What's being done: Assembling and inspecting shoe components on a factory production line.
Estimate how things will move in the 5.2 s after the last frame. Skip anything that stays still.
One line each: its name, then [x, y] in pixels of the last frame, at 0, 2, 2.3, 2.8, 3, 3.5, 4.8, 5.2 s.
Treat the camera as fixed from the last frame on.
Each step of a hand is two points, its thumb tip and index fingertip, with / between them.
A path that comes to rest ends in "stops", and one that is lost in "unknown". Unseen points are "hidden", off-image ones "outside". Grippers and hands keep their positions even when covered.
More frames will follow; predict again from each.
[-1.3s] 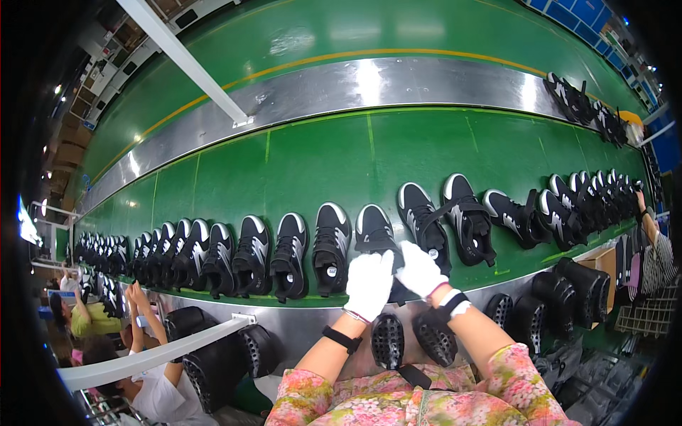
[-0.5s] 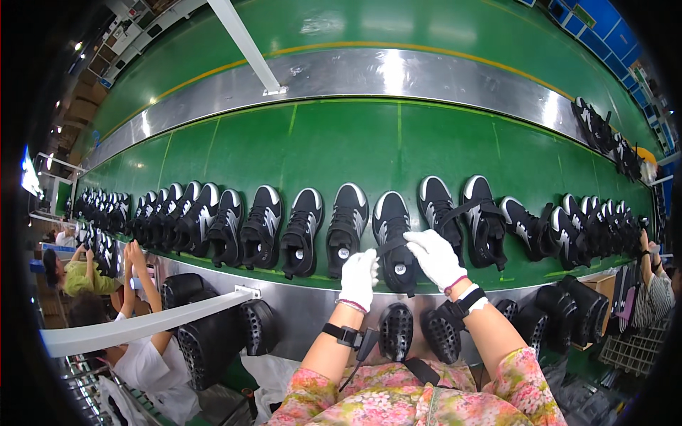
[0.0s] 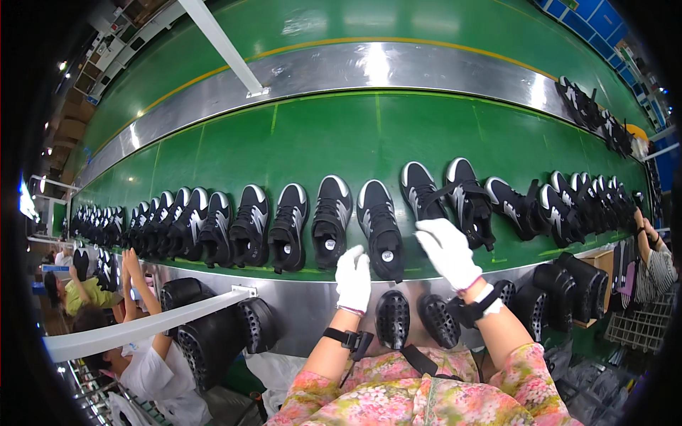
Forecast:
black and silver sneaker: [423, 197] [418, 202] [415, 193] [415, 198] [411, 197] [406, 204] [409, 213] [405, 220]
black perforated plastic shoe insert: [438, 319] [478, 252] [455, 254] [432, 237] hidden hidden hidden hidden
left hand: [362, 257]/[357, 247] [435, 255]/[434, 245] [429, 219]/[427, 206] [424, 221]/[418, 213] [419, 224]/[418, 214] [414, 236]/[414, 231] [400, 238]/[399, 224] [398, 260]/[396, 254]
right hand: [422, 237]/[422, 226] [477, 258]/[483, 243] [460, 262]/[467, 247] [429, 234]/[443, 226] [420, 236]/[430, 228] [413, 230]/[426, 220] [418, 230]/[421, 234] [459, 240]/[459, 243]

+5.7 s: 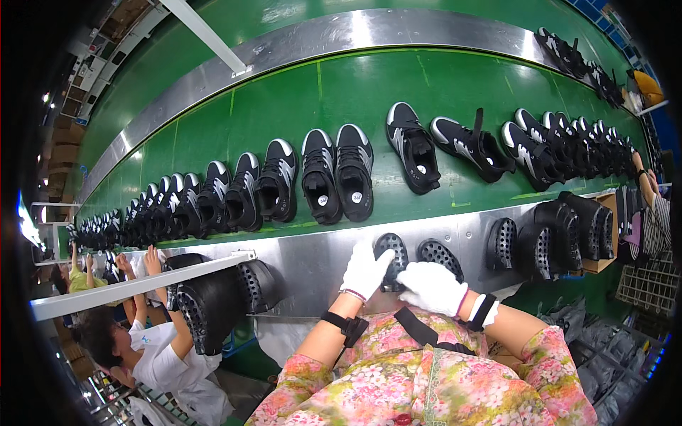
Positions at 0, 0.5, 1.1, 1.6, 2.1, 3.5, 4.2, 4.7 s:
black and silver sneaker: [412, 148] [412, 148] [410, 135] [399, 151] [403, 149] [396, 166] [391, 164] [406, 157]
black perforated plastic shoe insert: [391, 260] [389, 258] [449, 201] [412, 188] hidden hidden hidden hidden
left hand: [389, 256]/[371, 236] [384, 234]/[389, 230] [422, 166]/[415, 144] [416, 175]/[408, 169] [411, 181]/[408, 175] [376, 189]/[381, 195] [386, 182]/[372, 170] [396, 200]/[388, 179]
right hand: [404, 295]/[406, 284] [416, 287]/[414, 270] [466, 208]/[475, 191] [425, 189]/[435, 180] [408, 182]/[416, 166] [412, 171]/[407, 165] [479, 238]/[478, 232] [460, 286]/[461, 284]

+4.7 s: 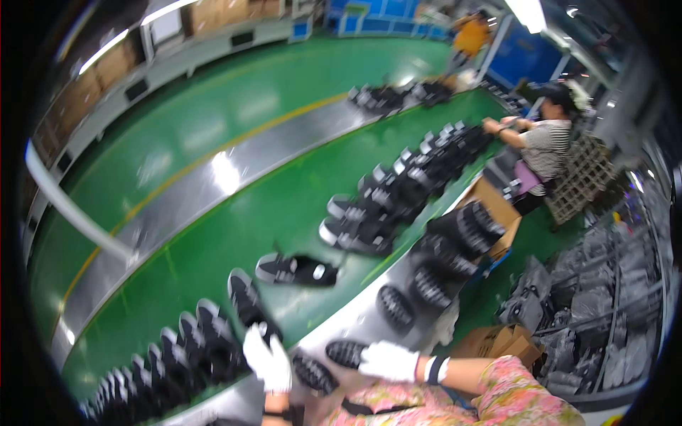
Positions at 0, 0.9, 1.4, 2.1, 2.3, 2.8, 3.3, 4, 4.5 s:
black and silver sneaker: [252, 305] [237, 301] stops
black and silver sneaker: [296, 269] [296, 269] [287, 269] [271, 276] [265, 283] [272, 283] [275, 295] [266, 300] [264, 302]
black perforated plastic shoe insert: [347, 354] [316, 328] [348, 267] hidden hidden hidden hidden hidden hidden
left hand: [270, 337]/[254, 325] [295, 309]/[301, 308] [319, 285]/[316, 274] [287, 288]/[287, 281] [276, 298]/[274, 290] [286, 306]/[283, 298] [278, 315]/[273, 307] [264, 326]/[258, 315] [264, 324]/[257, 315]
right hand: [371, 369]/[371, 367] [327, 341]/[326, 321] [353, 280]/[361, 267] [297, 289]/[300, 289] [289, 304]/[288, 289] [288, 297]/[287, 288] [258, 277]/[259, 275] [270, 285]/[272, 292] [277, 288]/[278, 293]

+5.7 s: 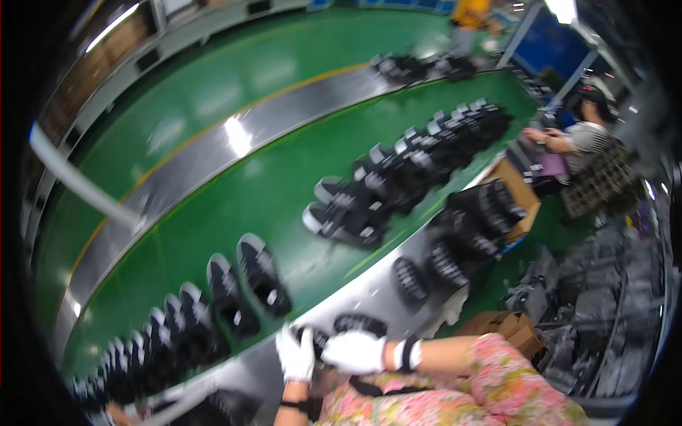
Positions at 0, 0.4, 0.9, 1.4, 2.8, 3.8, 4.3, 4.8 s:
black and silver sneaker: [343, 226] [343, 226] [343, 226] [343, 226] [294, 253] [282, 252] [277, 253] [276, 253]
black perforated plastic shoe insert: [313, 342] [317, 333] [314, 336] [359, 263] [322, 270] hidden hidden hidden
left hand: [310, 330]/[289, 322] [316, 329]/[309, 325] [284, 310]/[294, 313] [320, 272]/[324, 268] [304, 265]/[298, 259] [295, 272]/[288, 268] [291, 273]/[280, 267] [288, 280]/[280, 269]
right hand: [341, 360]/[340, 356] [333, 358]/[332, 353] [332, 349]/[333, 336] [370, 278]/[376, 255] [324, 281]/[334, 265] [300, 278]/[290, 249] [294, 266]/[293, 254] [292, 267]/[295, 264]

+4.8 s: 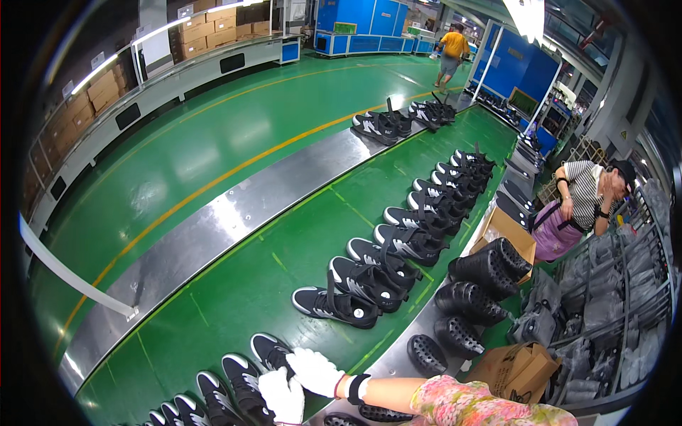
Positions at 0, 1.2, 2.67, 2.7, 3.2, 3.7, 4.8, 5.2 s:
black and silver sneaker: [275, 356] [265, 367] [264, 374] [265, 374] [257, 385] stops
black and silver sneaker: [335, 307] [335, 307] [320, 320] [316, 327] [297, 354] [297, 354] [284, 358] [285, 352]
black perforated plastic shoe insert: [386, 412] [386, 412] [386, 412] [386, 412] [386, 412] [394, 401] [324, 390] hidden
left hand: [293, 380]/[282, 371] [307, 380]/[295, 368] [282, 382]/[277, 386] [281, 382]/[276, 386] [312, 417]/[300, 413] [362, 414]/[337, 405] [302, 375]/[286, 369] [298, 372]/[291, 366]
right hand: [295, 368]/[296, 364] [300, 365]/[293, 359] [353, 348]/[349, 341] [347, 355]/[345, 348] [389, 383]/[386, 379] [424, 405]/[417, 403] [335, 393]/[334, 378] [310, 384]/[314, 371]

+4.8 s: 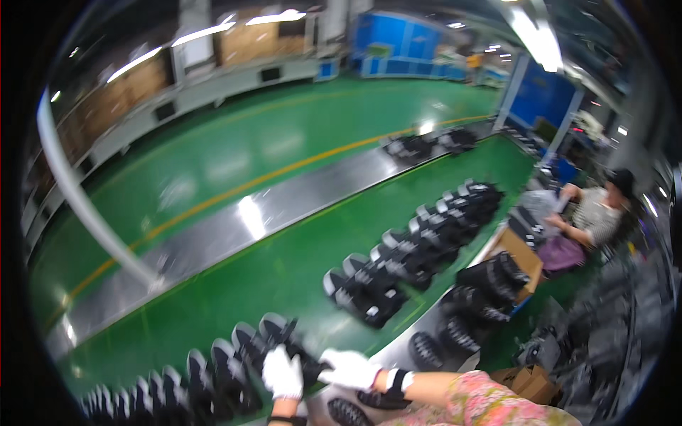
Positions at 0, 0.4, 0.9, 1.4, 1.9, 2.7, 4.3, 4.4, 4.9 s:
black and silver sneaker: [283, 340] [285, 334] [282, 348] [287, 346] [286, 354] [287, 355] [276, 355] stops
black perforated plastic shoe insert: [348, 413] [348, 413] [348, 413] [348, 413] [348, 413] [348, 413] [357, 404] [354, 403] [360, 368]
left hand: [297, 357]/[283, 349] [294, 353]/[288, 347] [294, 368]/[288, 358] [300, 370]/[296, 358] [298, 379]/[288, 365] [287, 374]/[278, 368] [344, 400]/[327, 395] [333, 395]/[332, 394] [331, 360]/[329, 356]
right hand: [322, 375]/[325, 363] [302, 365]/[308, 356] [299, 375]/[306, 355] [308, 369]/[310, 356] [299, 346]/[299, 334] [317, 361]/[320, 363] [380, 414]/[374, 409] [383, 414]/[376, 408] [368, 378]/[369, 353]

